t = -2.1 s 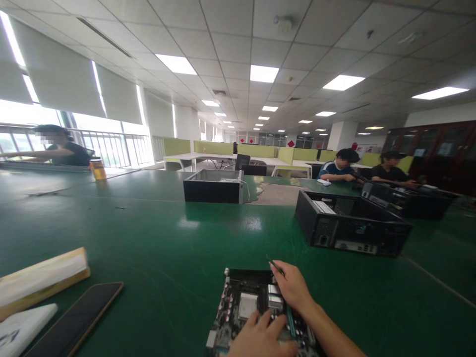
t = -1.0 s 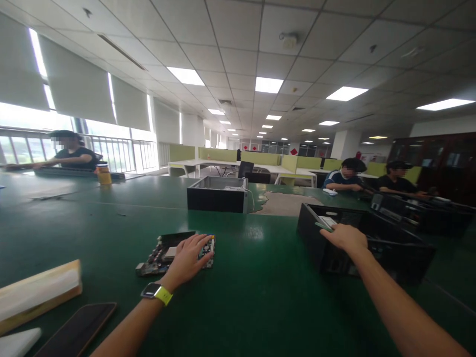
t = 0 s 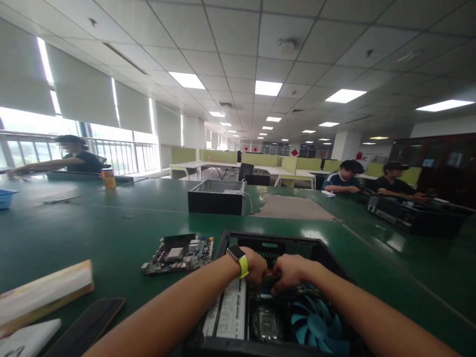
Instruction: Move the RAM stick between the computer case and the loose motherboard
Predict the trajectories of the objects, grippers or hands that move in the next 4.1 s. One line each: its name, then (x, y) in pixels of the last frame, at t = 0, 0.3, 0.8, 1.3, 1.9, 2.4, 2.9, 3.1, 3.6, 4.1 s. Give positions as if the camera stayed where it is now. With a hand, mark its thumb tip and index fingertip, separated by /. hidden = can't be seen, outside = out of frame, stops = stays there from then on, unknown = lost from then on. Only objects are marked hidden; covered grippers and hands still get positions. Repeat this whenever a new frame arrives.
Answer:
loose motherboard: (179, 255) (179, 255) (179, 255) (179, 255) (179, 255) (179, 255) (180, 259) (180, 258) (183, 264) (225, 300)
black computer case with teal fan: (279, 302) (279, 302) (279, 302) (279, 302) (279, 302) (279, 302) (288, 314) (289, 313) (314, 298) (339, 250)
left hand: (256, 299)/(258, 292) (257, 304)/(258, 296) (270, 306)/(265, 294) (270, 306)/(262, 293) (265, 310)/(259, 294) (271, 241)/(275, 233) (192, 270)/(191, 255) (193, 272)/(192, 255) (194, 271)/(195, 265) (235, 317)/(238, 311)
right hand: (277, 295)/(277, 281) (282, 300)/(280, 290) (288, 287)/(286, 276) (286, 283)/(283, 274) (285, 286)/(285, 278) (281, 272)/(285, 277) outside outside (223, 354)/(221, 335) (321, 265)/(313, 255)

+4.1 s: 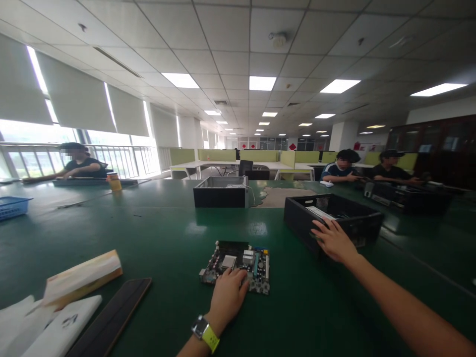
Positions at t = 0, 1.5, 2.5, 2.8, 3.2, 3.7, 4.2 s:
green RAM stick: hidden (293, 271) (277, 270) (278, 273) (278, 273) (302, 237) (321, 210)
loose motherboard: (238, 268) (271, 304) (265, 300) (265, 302) (267, 300) (269, 297) (223, 253)
left hand: (248, 281)/(249, 278) (239, 283)/(237, 283) (251, 294)/(244, 267) (251, 295)/(244, 269) (270, 317)/(271, 296) (284, 326)/(283, 313) (227, 266)/(230, 261)
right hand: (318, 238)/(311, 231) (293, 269)/(290, 265) (278, 278)/(273, 262) (277, 277)/(273, 261) (278, 277)/(273, 263) (295, 243)/(293, 244) (316, 214)/(325, 209)

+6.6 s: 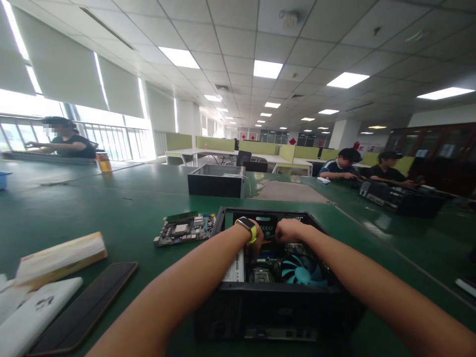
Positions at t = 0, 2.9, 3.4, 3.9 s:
black computer case with teal fan: (275, 273) (275, 273) (275, 273) (283, 267)
right hand: (281, 243)/(279, 240) (286, 252)/(283, 242) (279, 248)/(282, 239) (209, 305)/(207, 285)

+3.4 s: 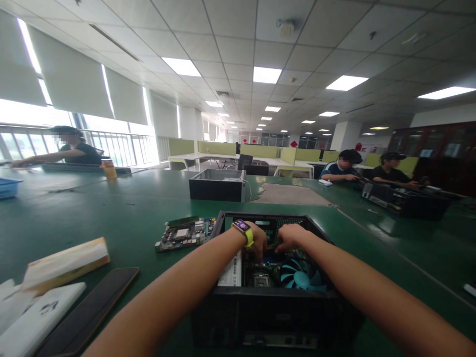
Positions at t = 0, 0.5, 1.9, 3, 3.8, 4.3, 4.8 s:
green RAM stick: hidden (197, 344) hidden (276, 261) (315, 223) (311, 225) (306, 226)
loose motherboard: (186, 235) (184, 234) (261, 297) (259, 299) (229, 257) (189, 237) (186, 237)
black computer case with teal fan: (275, 280) (278, 272) (341, 219) (341, 219) (341, 219) (336, 224) (331, 229)
right hand: (278, 252)/(281, 244) (205, 311)/(204, 291) (297, 242)/(291, 242) (275, 263)/(268, 265) (313, 227)/(313, 223) unknown

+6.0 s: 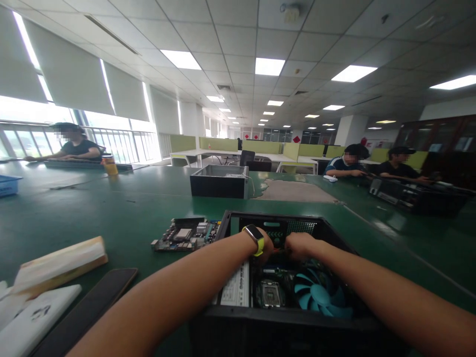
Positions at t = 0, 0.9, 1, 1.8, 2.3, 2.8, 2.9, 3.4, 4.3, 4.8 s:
green RAM stick: hidden hidden hidden hidden (271, 270) (279, 266) (281, 265) (289, 261) (311, 256) (344, 203)
loose motherboard: (187, 236) (187, 236) (187, 236) (187, 236) (212, 246) (271, 293) (272, 296) (270, 298) (271, 294) (204, 237)
black computer case with teal fan: (286, 286) (286, 286) (286, 286) (314, 261) (335, 242) (356, 217) stops
left hand: (266, 268)/(262, 262) (262, 274)/(260, 266) (263, 267)/(263, 262) (201, 238)/(199, 235) (226, 256)/(224, 248) (307, 342)/(288, 303) (302, 327)/(285, 300) (251, 272)/(250, 262) (298, 342)/(294, 325) (219, 247)/(220, 246)

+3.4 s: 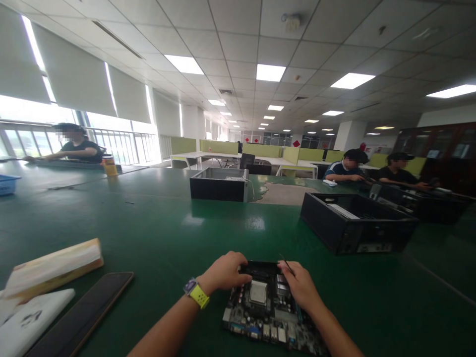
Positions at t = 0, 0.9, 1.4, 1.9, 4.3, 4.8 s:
green RAM stick: (289, 267) (311, 261) (344, 208) (344, 212) (276, 230) (267, 247)
loose motherboard: (269, 305) (270, 301) (202, 240) (185, 232) (183, 232) (205, 243)
black computer case with teal fan: (357, 222) (357, 222) (355, 222) (357, 225) (285, 288) (312, 269)
left hand: (250, 278)/(250, 267) (298, 352)/(294, 334) (217, 251)/(219, 250) (206, 235)/(208, 227) (264, 233)/(263, 226) unknown
right hand: (283, 263)/(277, 265) (300, 257)/(290, 261) (341, 210)/(347, 214) (344, 216)/(345, 218) (274, 242)/(278, 247) unknown

